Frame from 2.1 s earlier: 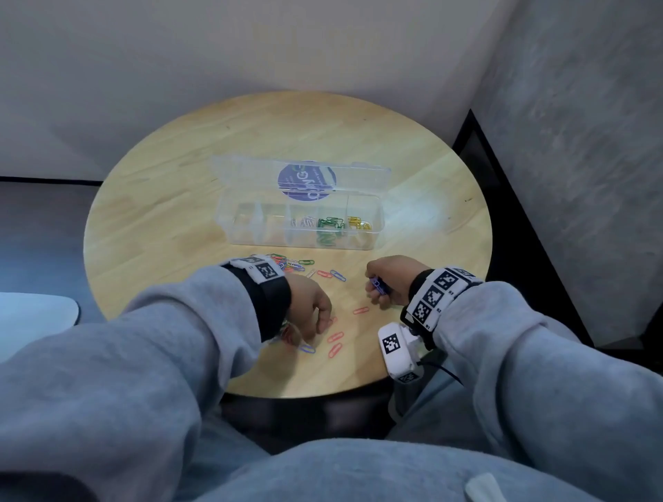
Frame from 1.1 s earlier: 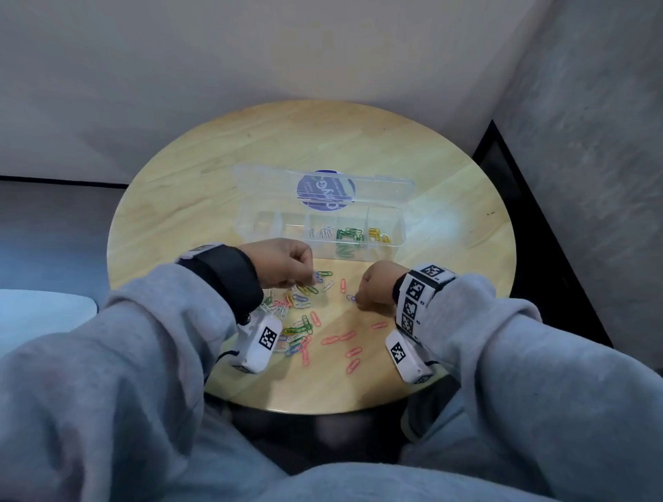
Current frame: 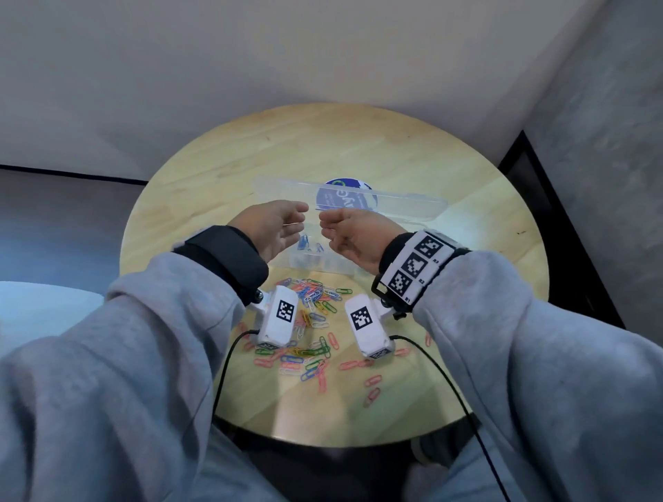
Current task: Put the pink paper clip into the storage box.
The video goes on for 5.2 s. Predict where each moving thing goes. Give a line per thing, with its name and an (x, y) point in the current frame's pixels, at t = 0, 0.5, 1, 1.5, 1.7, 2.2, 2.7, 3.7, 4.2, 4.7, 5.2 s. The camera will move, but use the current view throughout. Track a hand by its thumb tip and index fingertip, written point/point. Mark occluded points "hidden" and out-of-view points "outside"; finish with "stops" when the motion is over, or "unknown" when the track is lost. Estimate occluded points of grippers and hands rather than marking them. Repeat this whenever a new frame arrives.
bunch of pink paper clips: hidden hidden hidden hidden hidden hidden hidden (322, 286) (303, 291) hidden hidden
left hand: (297, 216)/(313, 210) (351, 355)/(345, 344) (346, 363)/(337, 354) (354, 348)/(359, 342) (352, 319)/(366, 318) (382, 385)/(367, 346) (374, 396)/(362, 361) (326, 276)/(325, 276) (301, 288)/(309, 286) (307, 301)/(305, 303) (309, 312)/(312, 311)
right hand: (333, 237)/(315, 220) (422, 306)/(435, 311) (436, 342)/(444, 346) (430, 345)/(424, 343) (424, 334)/(422, 333) (412, 358)/(406, 351) (401, 353)/(412, 352) (378, 309)/(385, 313) (366, 305)/(375, 308) (362, 345)/(354, 345) (333, 385)/(323, 363)

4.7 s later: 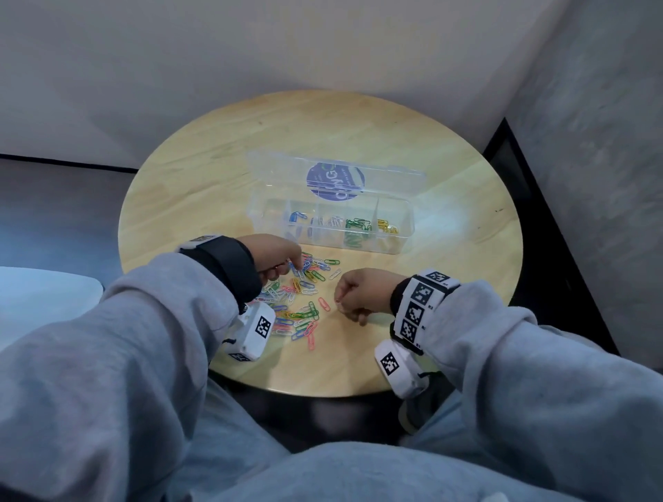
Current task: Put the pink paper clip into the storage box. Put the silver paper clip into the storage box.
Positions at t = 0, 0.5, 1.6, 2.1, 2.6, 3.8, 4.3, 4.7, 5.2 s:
bunch of pink paper clips: hidden hidden hidden hidden hidden (250, 193) (275, 210) hidden hidden
left hand: (297, 266)/(295, 268) (299, 277)/(301, 276) (322, 298)/(333, 291) (320, 305)/(321, 301) (285, 255)/(282, 253) (249, 182)/(255, 179) (266, 201)/(275, 199) (275, 280)/(279, 280) (271, 303)/(274, 284)
right hand: (348, 307)/(340, 306) (321, 342)/(312, 324) (356, 312)/(357, 315) (366, 312)/(354, 310) (315, 356)/(315, 352) (290, 205)/(276, 199) (296, 199)/(282, 188) (333, 277)/(322, 278) (314, 296)/(308, 288)

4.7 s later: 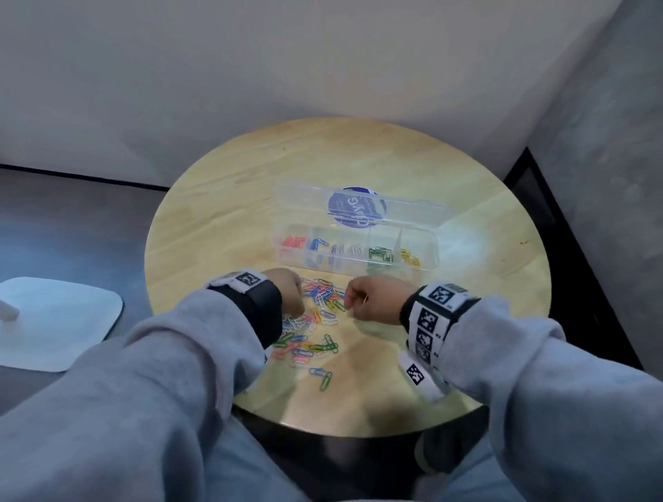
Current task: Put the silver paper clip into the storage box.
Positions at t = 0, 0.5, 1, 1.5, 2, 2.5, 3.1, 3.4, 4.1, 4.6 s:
left hand: (296, 309)/(300, 309) (291, 332)/(295, 312) (295, 315)/(291, 313) (286, 276)/(291, 283) (289, 313)/(285, 310) (290, 327)/(293, 322) (268, 300)/(268, 298) (279, 304)/(281, 308) (278, 322)/(282, 321) (284, 289)/(279, 282)
right hand: (355, 309)/(344, 309) (335, 327)/(328, 318) (341, 327)/(333, 319) (342, 329)/(337, 328) (347, 301)/(331, 304) (312, 335)/(306, 315) (319, 331)/(317, 328) (326, 316)/(325, 311) (336, 293)/(339, 302) (342, 294)/(351, 296)

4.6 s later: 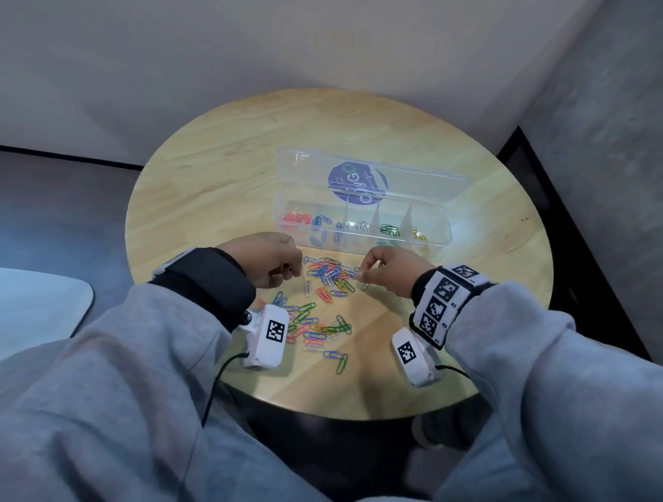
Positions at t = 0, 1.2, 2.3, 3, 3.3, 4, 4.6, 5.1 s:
left hand: (292, 268)/(290, 260) (281, 310)/(286, 311) (289, 318)/(291, 310) (291, 319)/(291, 315) (290, 319)/(295, 313) (295, 318)/(296, 313) (280, 291)/(280, 287) (288, 325)/(289, 321)
right hand: (355, 273)/(365, 275) (357, 313)/(350, 308) (357, 302)/(362, 295) (349, 315)/(349, 312) (345, 328)/(341, 322) (351, 318)/(337, 314) (335, 333)/(329, 340) (317, 350)/(315, 345)

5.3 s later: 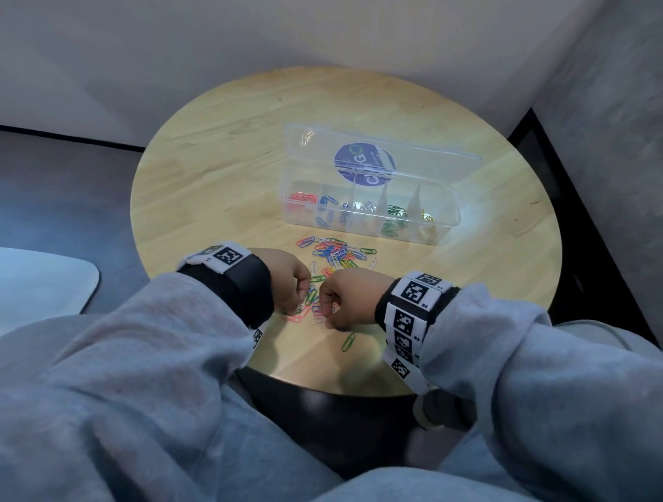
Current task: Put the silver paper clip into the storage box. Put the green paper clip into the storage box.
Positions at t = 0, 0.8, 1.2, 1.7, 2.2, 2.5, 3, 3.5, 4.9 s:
bunch of silver paper clips: (281, 263) (283, 243) (321, 228) (355, 189) hidden hidden hidden hidden hidden
bunch of silver paper clips: hidden (391, 267) (429, 247) (406, 195) hidden hidden hidden hidden hidden
left hand: (292, 309)/(297, 301) (290, 233)/(291, 228) (324, 216)/(351, 206) (365, 160)/(378, 177) (375, 171)/(381, 174) (342, 270)/(350, 273) (334, 289)/(343, 290) (324, 283)/(337, 277) (352, 344)/(338, 328)
right hand: (327, 321)/(325, 316) (373, 267)/(381, 258) (418, 238)/(411, 229) (412, 196)/(396, 181) (394, 188)/(386, 177) (394, 273)/(383, 270) (379, 289)/(376, 294) (364, 295)/(365, 299) (396, 277)/(407, 283)

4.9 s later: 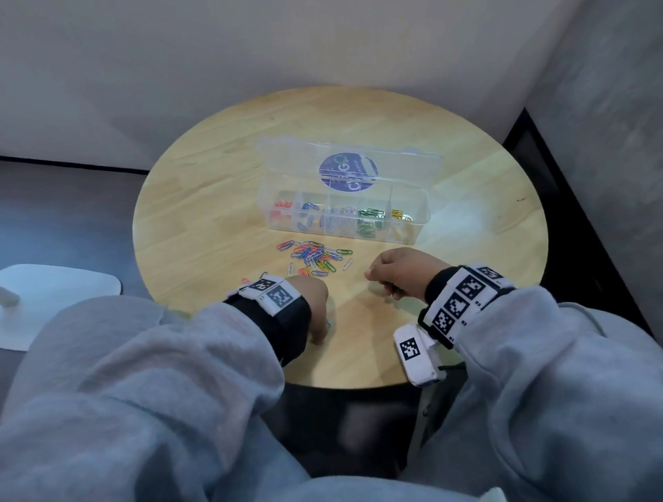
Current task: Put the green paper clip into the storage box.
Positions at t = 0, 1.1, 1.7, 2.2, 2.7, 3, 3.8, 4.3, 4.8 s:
bunch of green paper clips: hidden (233, 251) hidden hidden (251, 248) hidden hidden (260, 236) hidden
left hand: (322, 339)/(312, 325) (239, 243)/(254, 248) (272, 309)/(270, 302) (274, 287)/(269, 283) (264, 241)/(261, 234) (279, 281)/(286, 278) (282, 286)/(279, 285) (265, 227)/(264, 228) (270, 233)/(270, 237)
right hand: (365, 274)/(373, 279) (296, 282)/(291, 270) (319, 281)/(322, 280) (361, 260)/(346, 260) (353, 251)/(356, 248) (343, 256)/(343, 250) (347, 265)/(351, 261) (352, 253)/(340, 258) (337, 264)/(335, 260)

